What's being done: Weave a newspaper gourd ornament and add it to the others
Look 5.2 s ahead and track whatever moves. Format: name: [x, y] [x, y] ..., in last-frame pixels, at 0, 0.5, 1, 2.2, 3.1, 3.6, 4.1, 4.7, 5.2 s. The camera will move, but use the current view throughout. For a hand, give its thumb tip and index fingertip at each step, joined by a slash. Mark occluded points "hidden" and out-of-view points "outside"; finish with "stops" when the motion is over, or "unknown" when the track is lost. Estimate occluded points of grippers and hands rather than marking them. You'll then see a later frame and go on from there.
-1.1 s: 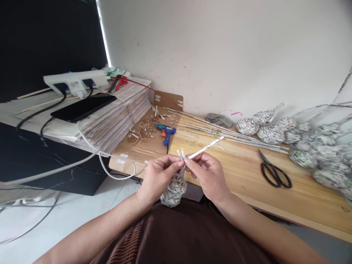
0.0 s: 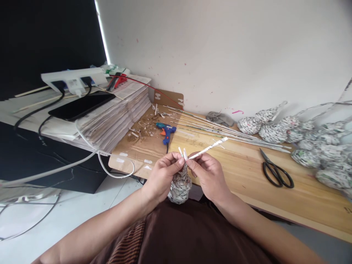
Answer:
woven newspaper gourd: [180, 186] [182, 187] [188, 189] [169, 189] [164, 186] [166, 186] [169, 188] stops
left hand: [188, 159]/[183, 161] [190, 163]/[184, 161] [194, 167]/[191, 161] [181, 168]/[178, 169] [176, 169]/[172, 172] [175, 164]/[170, 165] [179, 165]/[176, 167] stops
right hand: [186, 159]/[187, 162] [186, 164]/[190, 165] [189, 162]/[197, 163] [179, 167]/[182, 169] [174, 161]/[174, 165] [174, 165]/[176, 165] [177, 165]/[178, 164] [178, 165]/[178, 165] [177, 167]/[180, 167]

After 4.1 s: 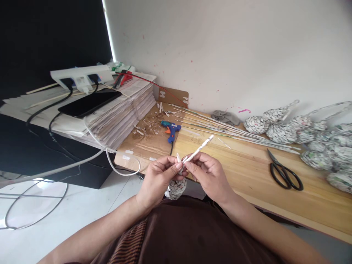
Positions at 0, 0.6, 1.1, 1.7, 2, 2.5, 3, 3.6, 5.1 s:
woven newspaper gourd: [176, 187] [177, 187] [177, 187] [178, 188] [175, 186] [164, 182] [143, 178] [142, 161] [152, 175]
blue hot glue gun: [172, 129] [172, 129] [172, 129] [172, 129] [172, 129] [172, 129] [170, 128] [175, 126] [185, 152]
left hand: [186, 164]/[182, 166] [186, 164]/[180, 165] [185, 164]/[180, 165] [184, 164]/[182, 167] [182, 162]/[180, 163] [172, 162]/[170, 164] [137, 150]/[137, 153] [136, 138]/[135, 142] [142, 149]/[142, 151]
right hand: [184, 164]/[185, 163] [185, 164]/[185, 164] [184, 166]/[187, 166] [186, 166]/[182, 160] [184, 163]/[183, 164] [171, 162]/[173, 163] [167, 129]/[176, 138] [175, 133]/[179, 134] [183, 165]/[176, 152]

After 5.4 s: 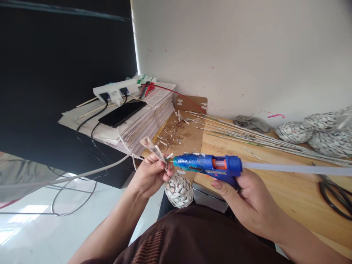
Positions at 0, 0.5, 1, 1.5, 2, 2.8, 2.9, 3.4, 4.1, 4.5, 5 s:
woven newspaper gourd: [179, 189] [177, 188] [178, 188] [179, 189] [179, 188] [180, 187] [179, 187] [174, 178] [171, 176] [174, 152] [177, 157]
blue hot glue gun: [212, 166] [210, 166] [212, 165] [212, 164] [213, 164] [218, 163] [220, 162] [208, 144] [200, 137] stops
left hand: [167, 164]/[167, 159] [163, 170]/[162, 163] [165, 170]/[165, 163] [167, 170]/[166, 166] [167, 171]/[167, 167] [170, 171]/[170, 166] [170, 171]/[170, 166] [169, 169]/[168, 165] [179, 169]/[177, 169] [187, 164]/[188, 163] [193, 172]/[190, 162]
right hand: [211, 181]/[201, 166] [209, 185]/[199, 167] [211, 182]/[202, 172] [213, 184]/[218, 191] [215, 184]/[220, 192] [219, 181]/[217, 186] [221, 182]/[217, 186] [208, 147]/[206, 158] [201, 135]/[194, 143] [200, 163]/[201, 153] [206, 180]/[207, 178]

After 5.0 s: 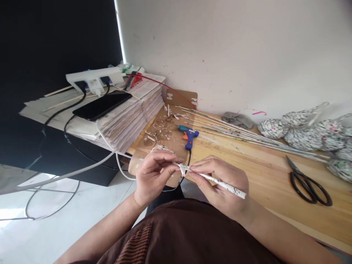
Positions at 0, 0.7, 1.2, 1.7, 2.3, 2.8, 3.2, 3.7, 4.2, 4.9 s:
woven newspaper gourd: [163, 153] [170, 157] [172, 162] [173, 159] [174, 159] [177, 152] stops
left hand: [180, 168]/[176, 158] [143, 137]/[146, 150] [159, 151]/[160, 151] [186, 179]/[185, 166] [187, 184]/[192, 181] [187, 187]/[192, 182] [186, 184]/[189, 179] [187, 182]/[187, 176] [187, 183]/[189, 177] [189, 179]/[189, 170]
right hand: [192, 175]/[192, 173] [202, 173]/[204, 171] [206, 179]/[207, 177] [204, 187]/[208, 183] [201, 188]/[205, 188] [202, 192]/[207, 190] [202, 192]/[207, 191] [200, 192]/[203, 187] [200, 195]/[199, 188] [204, 184]/[208, 187]

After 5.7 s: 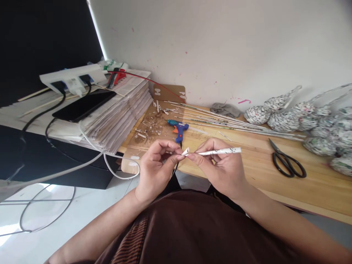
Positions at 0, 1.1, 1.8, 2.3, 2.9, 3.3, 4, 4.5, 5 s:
woven newspaper gourd: [168, 155] [169, 152] [208, 151] [227, 145] [227, 140] [234, 143] [244, 126] [237, 124] [237, 124]
left hand: [183, 154]/[176, 148] [181, 155]/[176, 147] [218, 141]/[206, 118] [237, 134]/[229, 111] [238, 129]/[235, 117] [243, 125]/[238, 117] unknown
right hand: [186, 158]/[200, 159] [193, 160]/[204, 148] [225, 136]/[227, 146] [251, 118]/[246, 136] [239, 125]/[242, 129] [252, 120]/[253, 123] [262, 101]/[267, 97] [254, 111]/[254, 113] [229, 107]/[233, 112]

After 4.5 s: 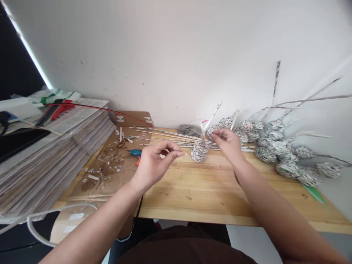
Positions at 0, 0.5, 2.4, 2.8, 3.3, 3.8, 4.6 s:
grey cloth rag: [189, 131] [188, 130] hidden [176, 158] [177, 162] [183, 170] [212, 159]
left hand: [184, 150]/[181, 152] [171, 147]/[167, 156] [185, 163]/[191, 158] [182, 162]/[178, 159] [182, 160]/[173, 161] [185, 174]/[187, 170] [175, 147]/[173, 152]
right hand: [209, 133]/[211, 133] [193, 128]/[197, 132] unknown

